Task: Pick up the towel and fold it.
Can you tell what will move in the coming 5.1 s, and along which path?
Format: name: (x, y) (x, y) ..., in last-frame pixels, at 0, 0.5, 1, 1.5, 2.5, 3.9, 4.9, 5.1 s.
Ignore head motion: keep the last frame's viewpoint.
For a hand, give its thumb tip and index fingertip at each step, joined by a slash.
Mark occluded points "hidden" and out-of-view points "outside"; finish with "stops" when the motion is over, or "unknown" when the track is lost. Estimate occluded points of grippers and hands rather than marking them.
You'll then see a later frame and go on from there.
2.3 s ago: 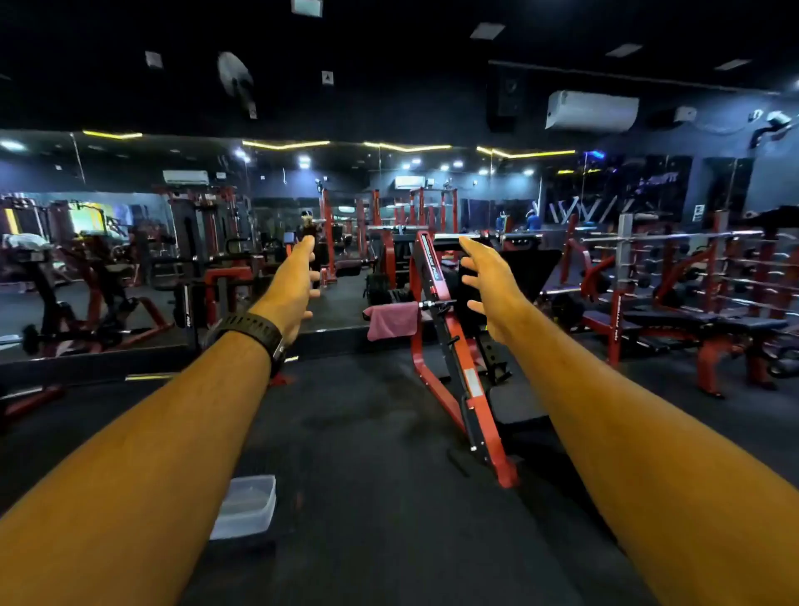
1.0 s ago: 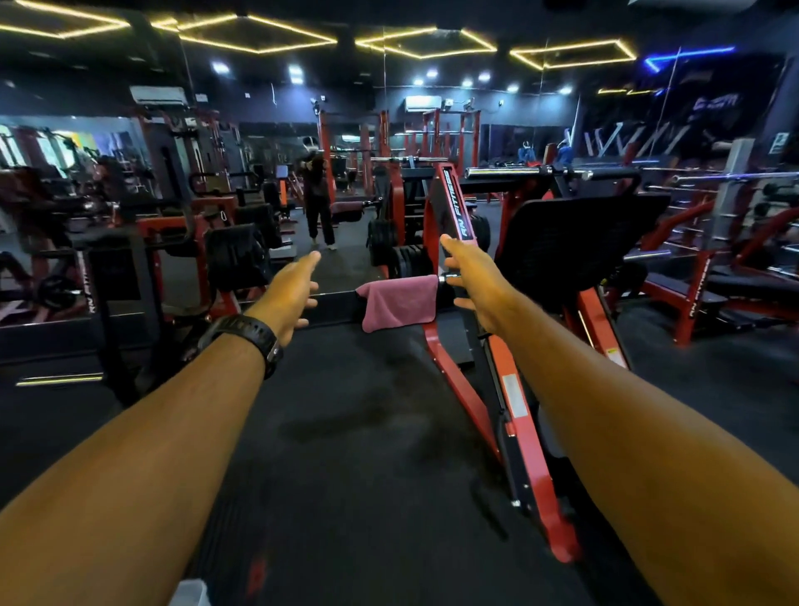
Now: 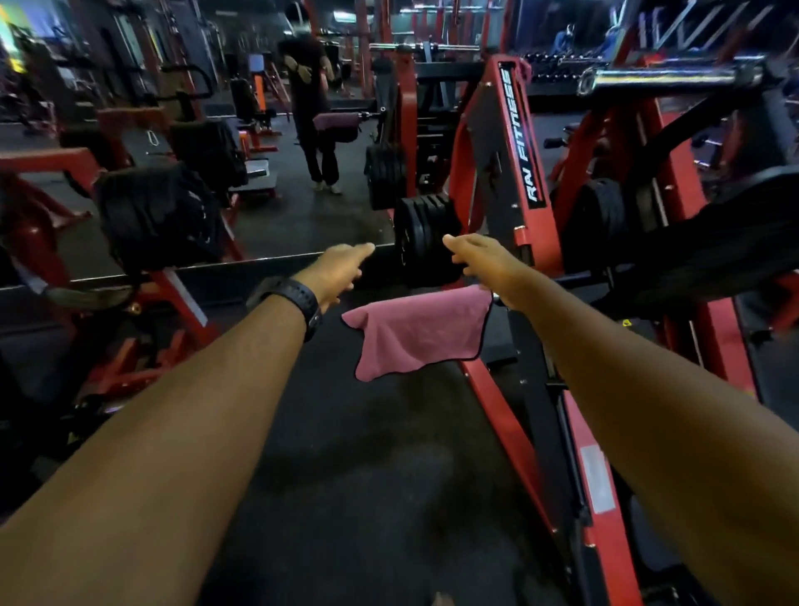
pink and grey towel: (419, 331) (419, 331) (411, 332) (406, 311) (670, 303) hidden hidden hidden
left hand: (371, 239)/(366, 252) (395, 263)/(386, 273) (402, 302)/(377, 320) (410, 268)/(403, 272) (696, 231)/(657, 237) unknown
right hand: (446, 236)/(446, 245) (423, 257)/(430, 270) (422, 302)/(446, 306) (433, 285)/(452, 285) (746, 312)/(740, 335) unknown

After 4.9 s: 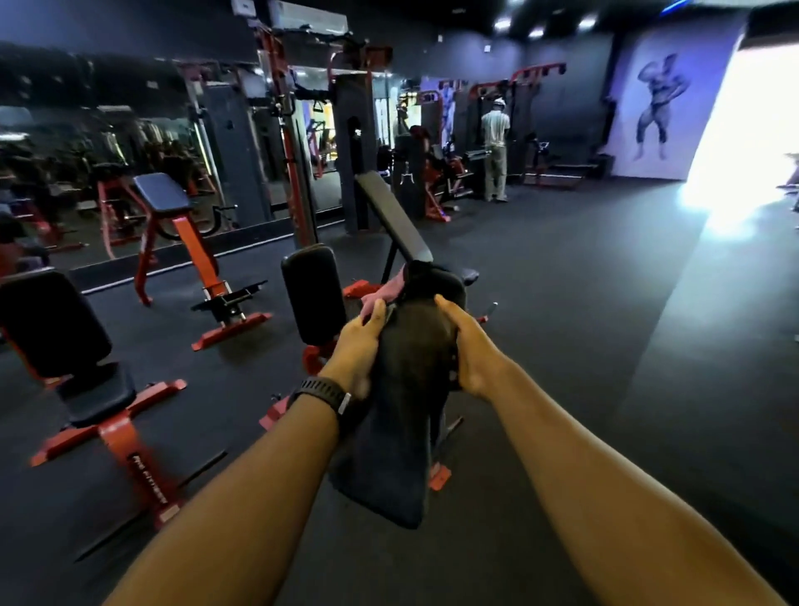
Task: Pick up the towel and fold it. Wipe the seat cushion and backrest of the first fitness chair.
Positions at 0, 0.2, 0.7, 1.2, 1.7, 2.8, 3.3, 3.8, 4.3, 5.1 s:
pink and grey towel: (399, 394) (393, 358) (444, 281) (501, 231) (513, 204) (513, 187) (486, 183) (453, 202) (452, 242) (455, 275)
left hand: (386, 302)/(401, 308) (379, 258)/(405, 289) (439, 246)/(442, 242) (489, 220)/(488, 207) (502, 188)/(501, 190) (508, 179)/(510, 180) (480, 175)/(480, 180) (449, 201)/(448, 204) (463, 249)/(459, 255) (461, 272)/(462, 282)
right hand: (430, 297)/(421, 323) (421, 309)/(414, 316) (468, 262)/(499, 248) (519, 221)/(530, 206) (532, 184)/(534, 186) (510, 195)/(513, 179) (487, 190)/(484, 180) (458, 207)/(449, 199) (457, 244)/(448, 242) (468, 276)/(458, 275)

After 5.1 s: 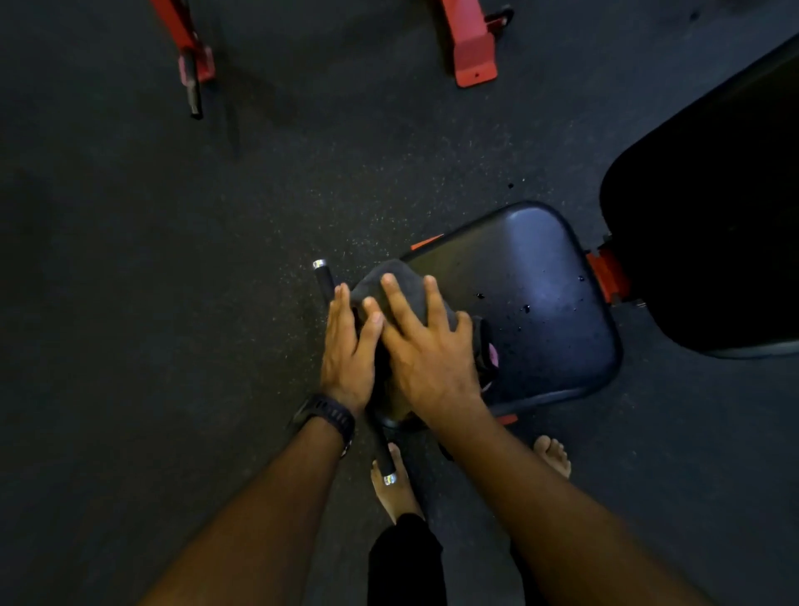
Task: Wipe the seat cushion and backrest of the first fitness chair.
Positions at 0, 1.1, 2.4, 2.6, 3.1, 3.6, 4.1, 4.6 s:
pink and grey towel: (418, 312) (455, 304) (449, 331) (489, 258) (532, 251) (543, 254) (584, 258) (596, 295)
left hand: (376, 312)/(343, 285) (366, 321)/(343, 294) (383, 311)/(357, 279) (385, 311)/(359, 278) (395, 304)/(365, 271) (406, 301)/(377, 266) (405, 301)/(383, 265) (425, 301)/(396, 261)
right hand: (389, 373)/(382, 295) (421, 342)/(421, 278) (393, 371)/(393, 313) (460, 275)/(459, 232) (500, 259)/(500, 220) (507, 268)/(512, 226) (544, 257)/(554, 219) (549, 302)/(563, 263)

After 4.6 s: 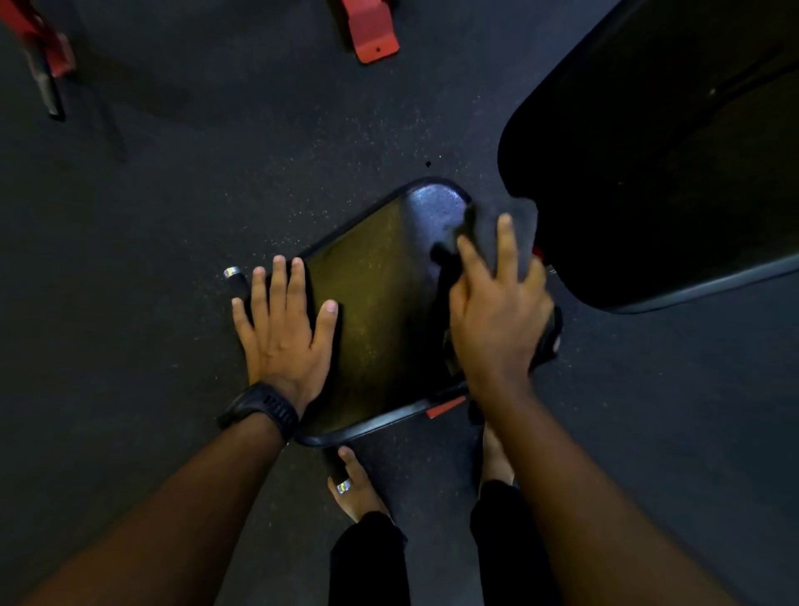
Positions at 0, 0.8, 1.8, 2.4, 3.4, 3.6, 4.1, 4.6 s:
pink and grey towel: (503, 269) (420, 274) (431, 239) (444, 287) (603, 158) (607, 219) (614, 234) (620, 228)
left hand: (327, 302)/(292, 261) (302, 315)/(283, 278) (289, 316)/(270, 280) (389, 287)/(364, 249) (521, 233)/(466, 191) (522, 248)/(468, 193) (516, 252)/(472, 194) (519, 242)/(471, 190)
right hand: (459, 282)/(468, 239) (394, 297)/(385, 258) (398, 260)/(389, 222) (408, 328)/(401, 283) (567, 230)/(532, 174) (565, 277)/(522, 242) (576, 293)/(536, 256) (588, 287)/(550, 253)

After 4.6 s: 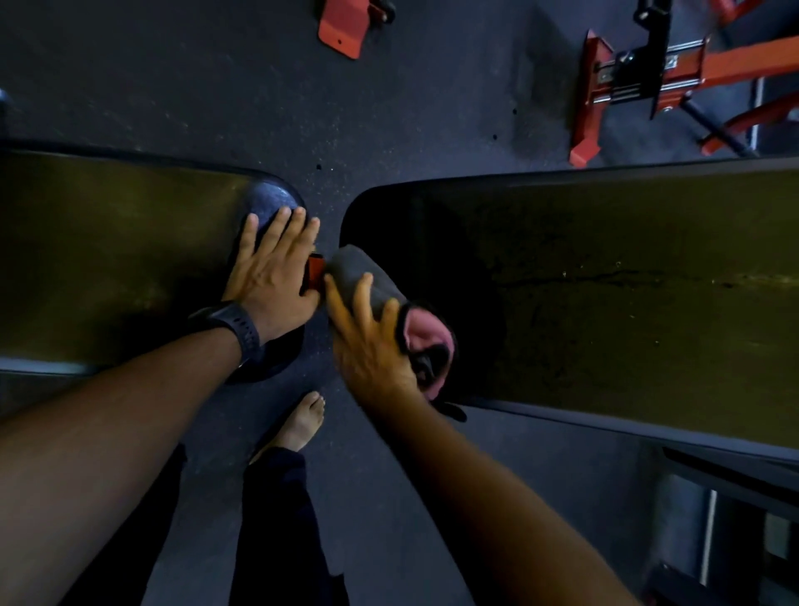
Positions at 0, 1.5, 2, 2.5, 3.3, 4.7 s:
pink and grey towel: (387, 317) (401, 345) (406, 348) (445, 335) (624, 232) (557, 277)
left hand: (320, 282)/(309, 216) (353, 275)/(345, 225) (348, 271)/(343, 227) (386, 265)/(360, 224) (422, 256)/(402, 210) (465, 242)/(445, 195)
right hand: (342, 346)/(335, 305) (359, 379)/(350, 332) (370, 379)/(352, 334) (409, 373)/(392, 316) (565, 267)/(569, 196) (505, 313)/(493, 255)

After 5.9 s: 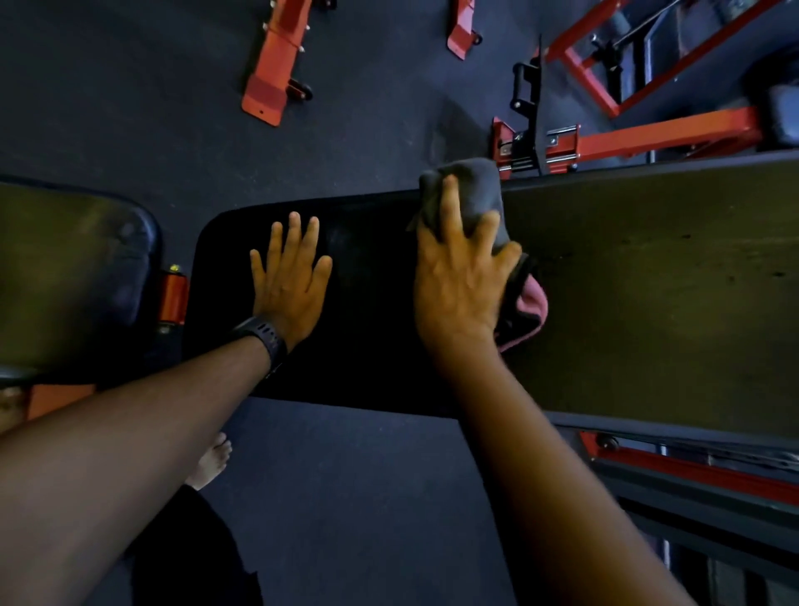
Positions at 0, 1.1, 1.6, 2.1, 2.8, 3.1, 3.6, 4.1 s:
pink and grey towel: (477, 247) (538, 256) (546, 215) (522, 228) (594, 303) (537, 264) (563, 286) (563, 294)
left hand: (322, 257)/(310, 219) (363, 244)/(346, 210) (372, 246)/(359, 209) (374, 241)/(360, 203) (424, 233)/(407, 194) (427, 240)/(409, 200) (455, 247)/(426, 204) (456, 245)/(427, 201)
right hand: (427, 274)/(428, 215) (488, 278)/(487, 220) (498, 233)/(502, 177) (471, 243)/(467, 189) (534, 314)/(537, 258) (492, 291)/(476, 238) (507, 310)/(489, 253) (512, 314)/(496, 264)

